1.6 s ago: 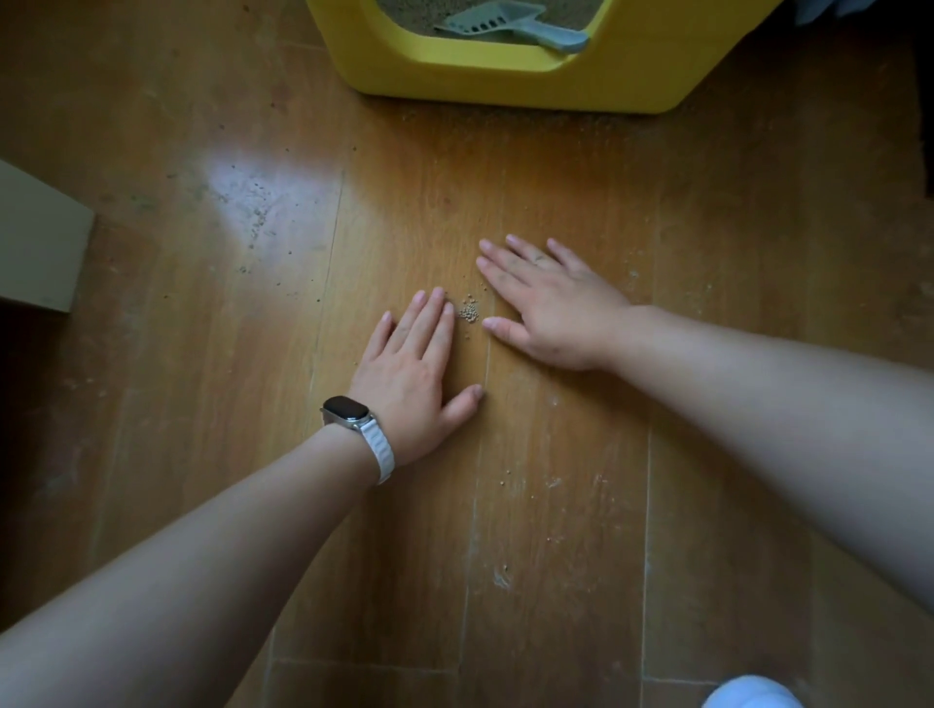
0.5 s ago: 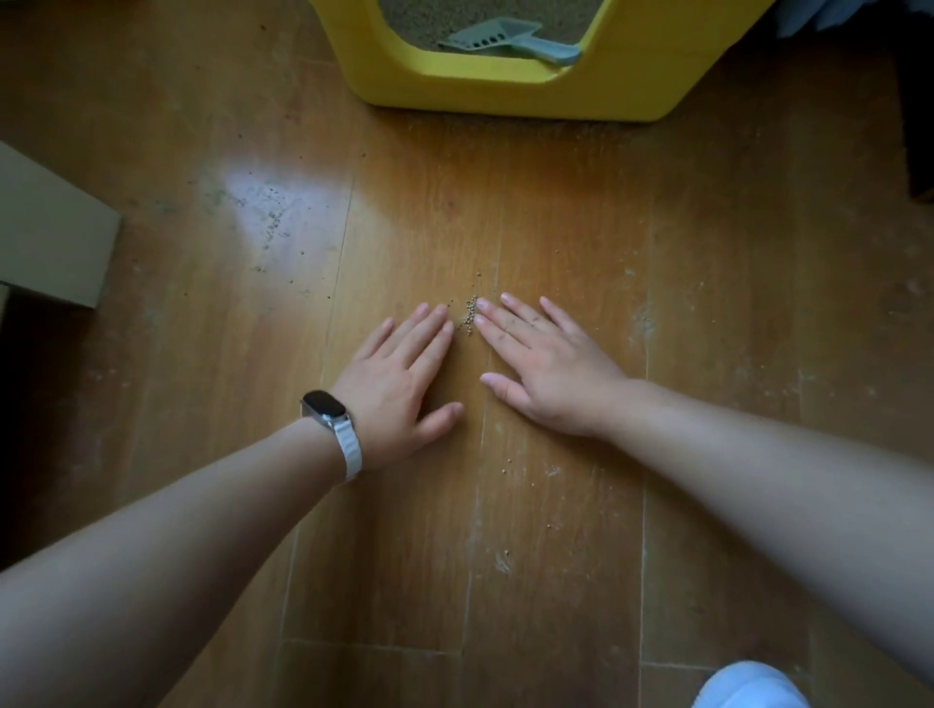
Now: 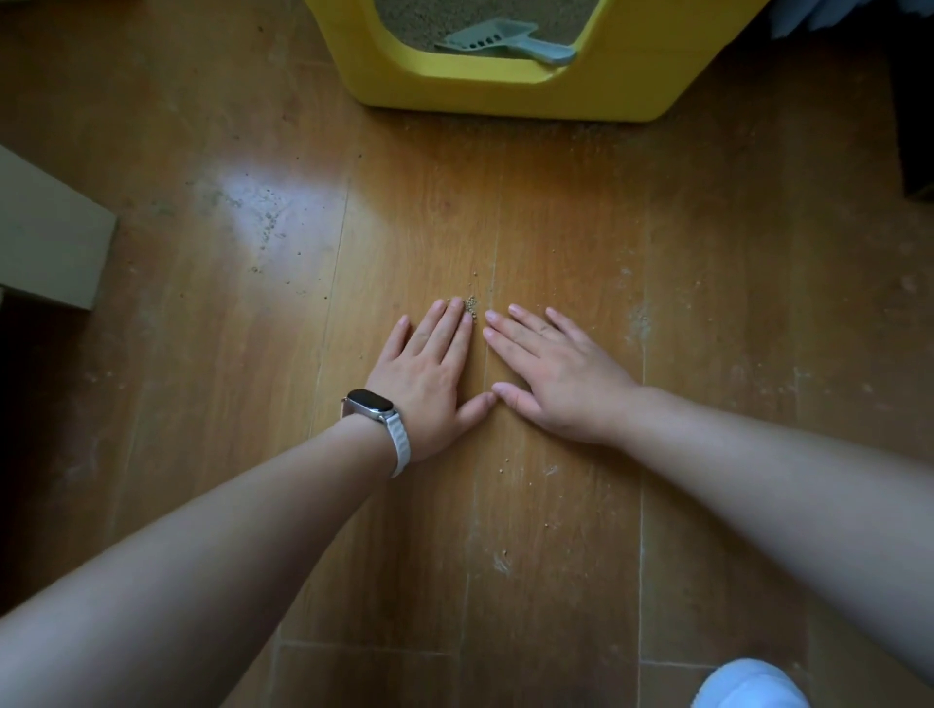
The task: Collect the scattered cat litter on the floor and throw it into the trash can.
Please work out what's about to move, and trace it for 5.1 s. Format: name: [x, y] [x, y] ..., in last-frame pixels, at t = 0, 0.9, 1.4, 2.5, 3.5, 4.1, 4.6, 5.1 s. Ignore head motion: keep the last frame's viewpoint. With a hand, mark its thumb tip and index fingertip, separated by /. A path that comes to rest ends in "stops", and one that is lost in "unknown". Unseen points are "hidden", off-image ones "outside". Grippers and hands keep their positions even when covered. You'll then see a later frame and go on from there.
bunch of gray cat litter granules: [471, 308] [465, 314] [458, 313] [387, 341] [410, 350] [399, 358] [408, 354] [408, 358]
left hand: [495, 388]/[464, 308] [368, 285]/[403, 284] [366, 277]/[411, 277] [343, 306]/[395, 301] [370, 308]/[423, 312] [354, 321]/[413, 323] [362, 316]/[419, 318] [365, 316]/[418, 318]
right hand: [497, 383]/[490, 328] [465, 322]/[467, 303] [474, 308]/[475, 309] [480, 313]/[488, 303] [441, 344]/[448, 345] [484, 311]/[487, 299] [473, 306]/[480, 309] [465, 302]/[470, 302]

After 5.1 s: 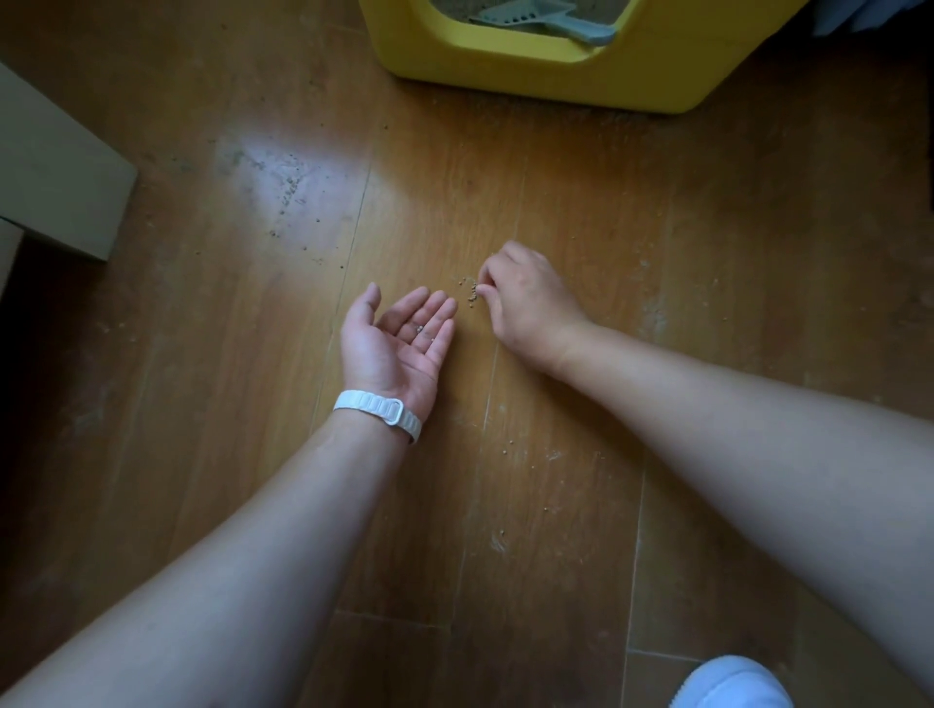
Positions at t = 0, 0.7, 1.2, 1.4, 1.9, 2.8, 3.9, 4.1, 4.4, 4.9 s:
bunch of gray cat litter granules: [422, 331] [422, 333] [423, 332] [427, 331] [420, 328] [408, 321] [411, 326] [405, 328] [400, 333] [408, 329]
left hand: [383, 286]/[435, 292] [381, 287]/[440, 294] [385, 289]/[442, 296] [388, 288]/[444, 295] [377, 278]/[440, 291] [360, 274]/[423, 280] [366, 269]/[432, 284] [356, 275]/[421, 285] [354, 283]/[417, 291] [362, 280]/[422, 288]
right hand: [483, 280]/[487, 281] [515, 282]/[520, 276] [499, 281]/[505, 285] [500, 275]/[506, 277] [422, 336]/[425, 335] [466, 298]/[473, 275] [418, 320]/[424, 317] [480, 287]/[489, 288] [486, 287]/[493, 284] [476, 283]/[481, 284]

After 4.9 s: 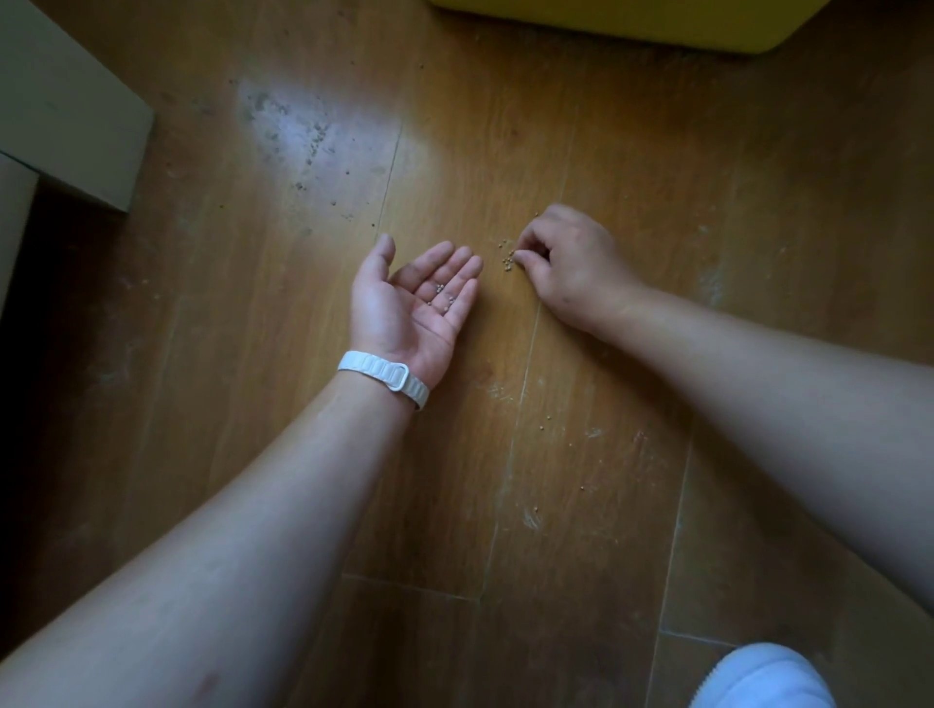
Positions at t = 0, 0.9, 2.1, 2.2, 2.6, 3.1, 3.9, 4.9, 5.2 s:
bunch of gray cat litter granules: [444, 295] [432, 300] [438, 303] [441, 309] [437, 310] [433, 312] [453, 294] [447, 290] [437, 291]
left hand: [396, 239]/[460, 250] [386, 242]/[452, 250] [396, 246]/[458, 256] [395, 251]/[457, 262] [408, 262]/[474, 276] [383, 256]/[450, 264] [408, 237]/[471, 247] [399, 229]/[466, 240] [390, 236]/[457, 245]
right hand: [516, 247]/[521, 247] [505, 262]/[510, 252] [502, 244]/[504, 247] [495, 258]/[496, 262] [448, 333]/[451, 329] [537, 253]/[541, 228] [524, 243]/[531, 249] [488, 263]/[495, 259] [535, 211]/[542, 198]

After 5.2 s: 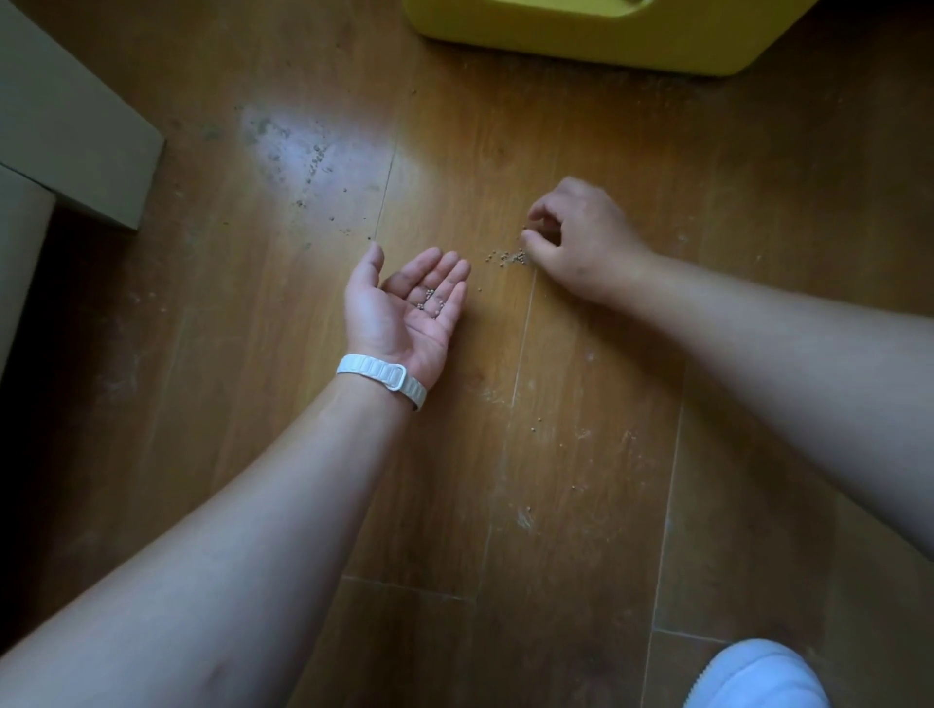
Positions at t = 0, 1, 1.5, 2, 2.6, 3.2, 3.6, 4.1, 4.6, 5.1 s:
bunch of gray cat litter granules: [430, 299] [440, 297] [424, 314] [421, 314] [426, 311] [429, 314] [413, 313] [419, 301] [429, 317] [433, 320]
left hand: [385, 248]/[448, 256] [398, 243]/[460, 251] [386, 250]/[446, 260] [373, 261]/[438, 267] [381, 257]/[443, 265] [386, 254]/[450, 264] [371, 259]/[432, 266] [375, 248]/[435, 254] [387, 259]/[447, 271] [392, 260]/[453, 273]
right hand: [522, 224]/[529, 211] [523, 250]/[521, 257] [426, 299]/[422, 300] [505, 262]/[508, 236] [497, 244]/[501, 242] [449, 296]/[448, 289] [483, 250]/[488, 240] [492, 240]/[489, 242] [449, 306]/[454, 300] [520, 254]/[520, 235]

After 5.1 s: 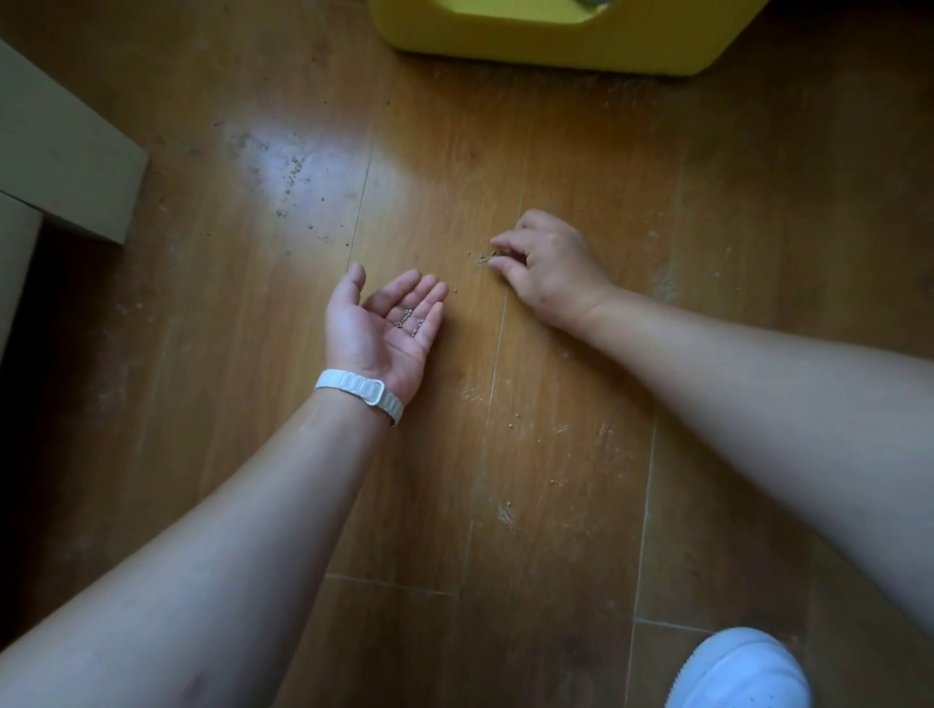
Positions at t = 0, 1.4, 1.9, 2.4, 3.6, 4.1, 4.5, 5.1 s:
bunch of gray cat litter granules: [409, 321] [445, 286] [429, 288] [435, 288] [414, 295] [413, 290] [416, 289] [411, 218]
left hand: [366, 265]/[426, 276] [400, 227]/[463, 241] [386, 235]/[447, 245] [397, 236]/[456, 247] [370, 245]/[433, 251] [369, 240]/[431, 247] [371, 238]/[436, 245] [338, 151]/[421, 150]
right hand: [493, 255]/[493, 237] [434, 282]/[435, 281] [505, 260]/[502, 248] [499, 248]/[503, 252] [483, 252]/[484, 240] [476, 252]/[483, 256] [477, 249]/[482, 253] [460, 132]/[446, 131]

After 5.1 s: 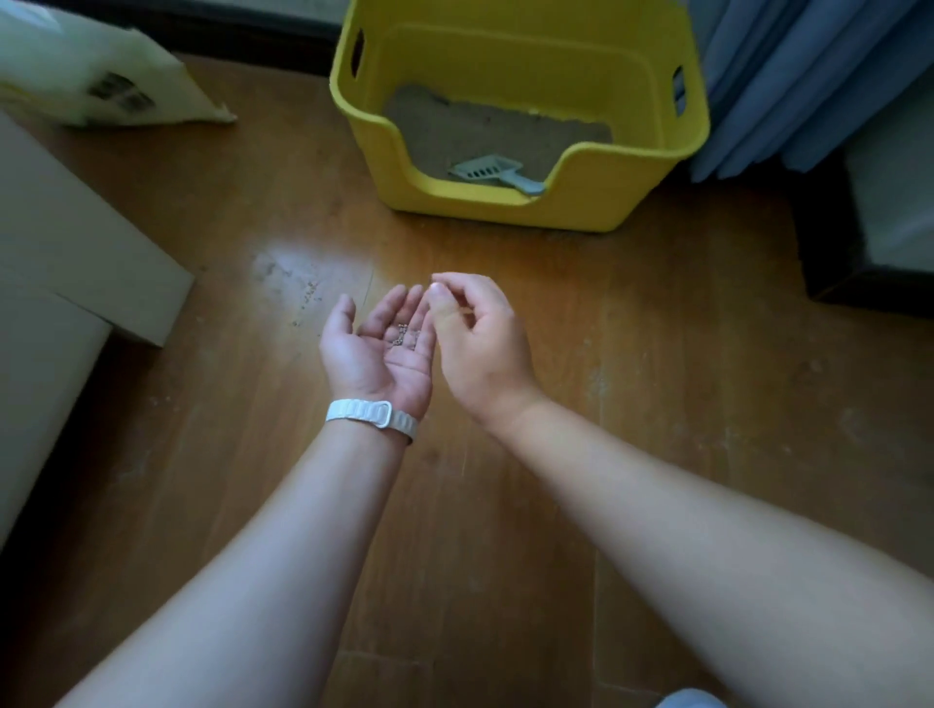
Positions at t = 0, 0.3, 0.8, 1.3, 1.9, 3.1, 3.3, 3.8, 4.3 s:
bunch of gray cat litter granules: [403, 334] [424, 272] outside hidden hidden hidden hidden hidden hidden
left hand: [355, 291]/[411, 291] [358, 217]/[431, 214] outside unknown
right hand: [438, 286]/[429, 283] [507, 204]/[469, 192] outside unknown

